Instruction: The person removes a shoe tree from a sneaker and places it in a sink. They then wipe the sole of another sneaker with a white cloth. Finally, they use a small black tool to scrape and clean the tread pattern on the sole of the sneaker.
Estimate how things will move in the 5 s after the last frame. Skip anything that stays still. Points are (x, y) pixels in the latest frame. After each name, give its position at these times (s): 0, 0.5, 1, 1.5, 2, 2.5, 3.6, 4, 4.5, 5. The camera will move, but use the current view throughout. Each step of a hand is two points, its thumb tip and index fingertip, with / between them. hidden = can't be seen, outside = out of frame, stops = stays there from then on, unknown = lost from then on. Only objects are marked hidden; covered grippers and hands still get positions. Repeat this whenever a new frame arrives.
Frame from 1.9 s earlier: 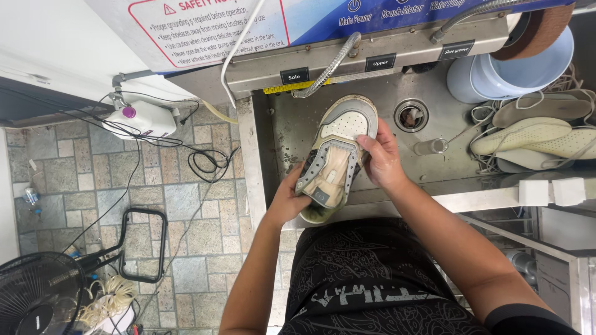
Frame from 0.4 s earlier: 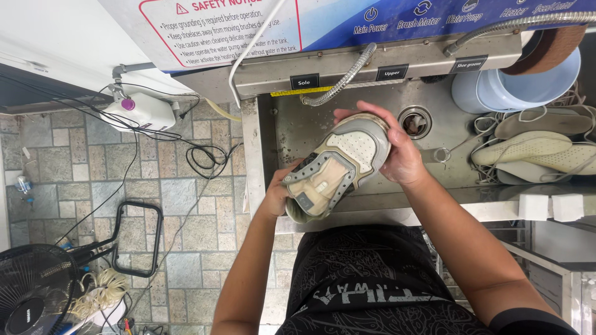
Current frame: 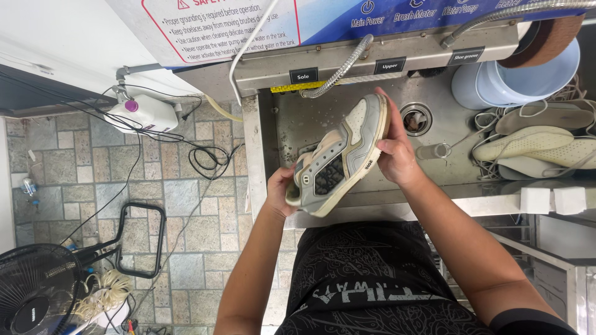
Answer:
grey and white sneaker with brown sole: (342, 156) (356, 154) (367, 152) (462, 148) (495, 143) (423, 153) (350, 150) (328, 134) (313, 115) (314, 129)
left hand: (291, 173)/(311, 157) (323, 176)/(311, 171) (353, 162)/(354, 161) (468, 203)/(450, 186) (516, 213)/(474, 173) (419, 168)/(400, 164) unknown
right hand: (381, 145)/(379, 90) (400, 127)/(402, 107) (374, 177)/(384, 147) (507, 150)/(450, 140) (526, 125)/(453, 129) (440, 163)/(436, 136) (367, 180)/(374, 151) (349, 158)/(352, 131) (322, 120)/(328, 102) (324, 153)/(332, 127)

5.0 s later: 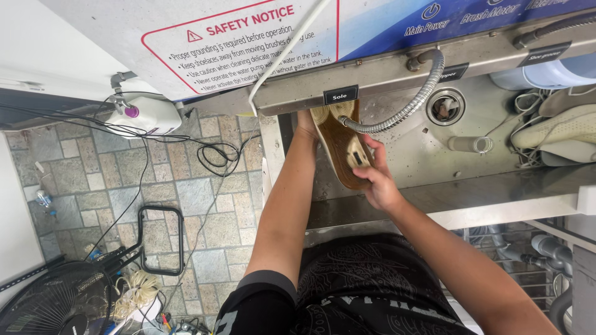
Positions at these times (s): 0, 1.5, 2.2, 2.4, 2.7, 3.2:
grey and white sneaker with brown sole: (341, 138) (331, 124) (330, 128) (338, 137) (355, 154) (344, 182)
left hand: (301, 87)/(328, 84) (297, 72)/(323, 67) (292, 86)/(323, 80) (297, 95)/(325, 90) (312, 114)/(337, 106) (308, 172)/(322, 157)
right hand: (359, 171)/(364, 138) (348, 109)/(358, 110) (370, 128)/(348, 126) (370, 142)/(348, 139) (390, 162)/(370, 163) (378, 187)/(397, 188)

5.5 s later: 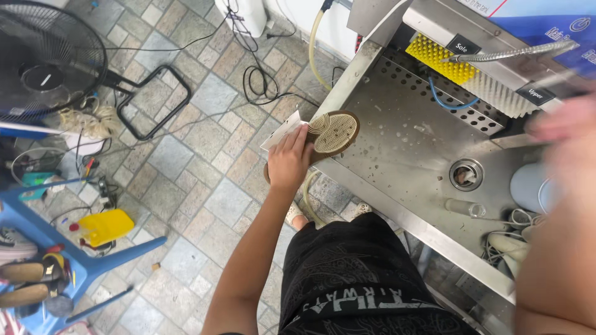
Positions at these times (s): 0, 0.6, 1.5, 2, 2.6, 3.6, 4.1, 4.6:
grey and white sneaker with brown sole: (319, 140) (315, 151) (322, 157) (321, 156) (321, 155) (320, 155) (317, 160) (316, 160)
small black snips tool: hidden (360, 127) (358, 119) (355, 118) (352, 109) (355, 111) (340, 126) (337, 125)
left hand: (314, 146)/(305, 125) (323, 174)/(300, 134) (335, 174)/(303, 143) (335, 175)/(303, 143) (335, 174)/(304, 143) (335, 175)/(304, 142) (329, 177)/(304, 146) (329, 177)/(303, 144)
right hand: (566, 115)/(571, 111) (353, 133)/(350, 122) (337, 125)/(341, 122) (336, 122)/(337, 121) (335, 117)/(337, 118) (337, 115)/(340, 116) (324, 136)/(328, 134) (321, 135)/(325, 134)

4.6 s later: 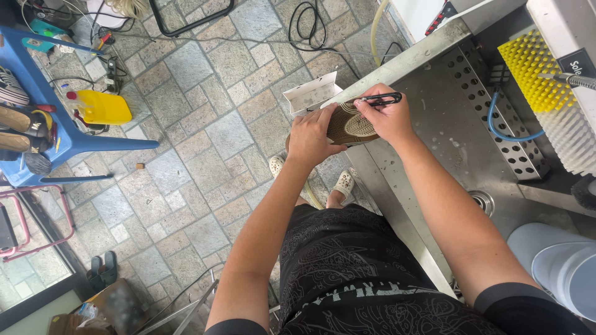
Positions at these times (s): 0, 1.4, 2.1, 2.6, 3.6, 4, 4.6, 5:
small black snips tool: (379, 99) (376, 96) (378, 95) (387, 100) (387, 99) (393, 92) (389, 95) (394, 90)
right hand: (357, 102)/(362, 103) (357, 98)/(358, 97) (358, 98)/(361, 99) (368, 105)/(369, 102) (367, 106)/(371, 104) (372, 101)/(380, 101) (371, 104)/(374, 102) (374, 98)/(386, 97)

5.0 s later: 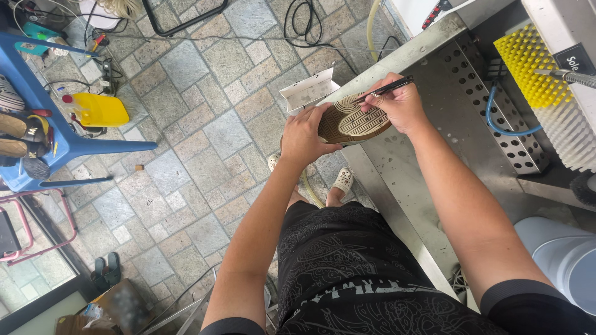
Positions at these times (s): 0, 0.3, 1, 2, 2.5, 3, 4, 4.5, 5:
small black snips tool: (388, 88) (383, 91) (380, 93) (380, 93) (382, 92) (384, 92) (376, 103) (372, 88) (369, 84)
right hand: (368, 97)/(380, 96) (366, 102)/(370, 100) (363, 102)/(366, 100) (361, 105)/(367, 102) (363, 104)/(370, 103) (363, 103)/(372, 102) (352, 106)/(356, 105) (351, 98)/(361, 100) (346, 89)/(349, 89)

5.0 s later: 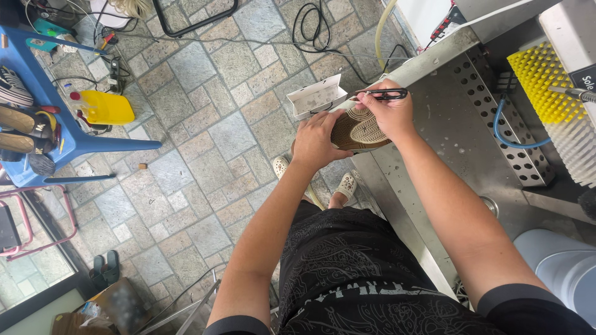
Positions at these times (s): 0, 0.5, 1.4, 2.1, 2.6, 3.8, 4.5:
small black snips tool: (385, 94) (377, 100) (378, 107) (395, 101) (375, 100) (393, 100) (413, 78)
right hand: (362, 97)/(364, 97) (356, 105)/(362, 108) (356, 111)/(361, 111) (371, 108)/(377, 110) (355, 101)/(359, 102) (372, 107)/(381, 109) (393, 77)/(398, 78)

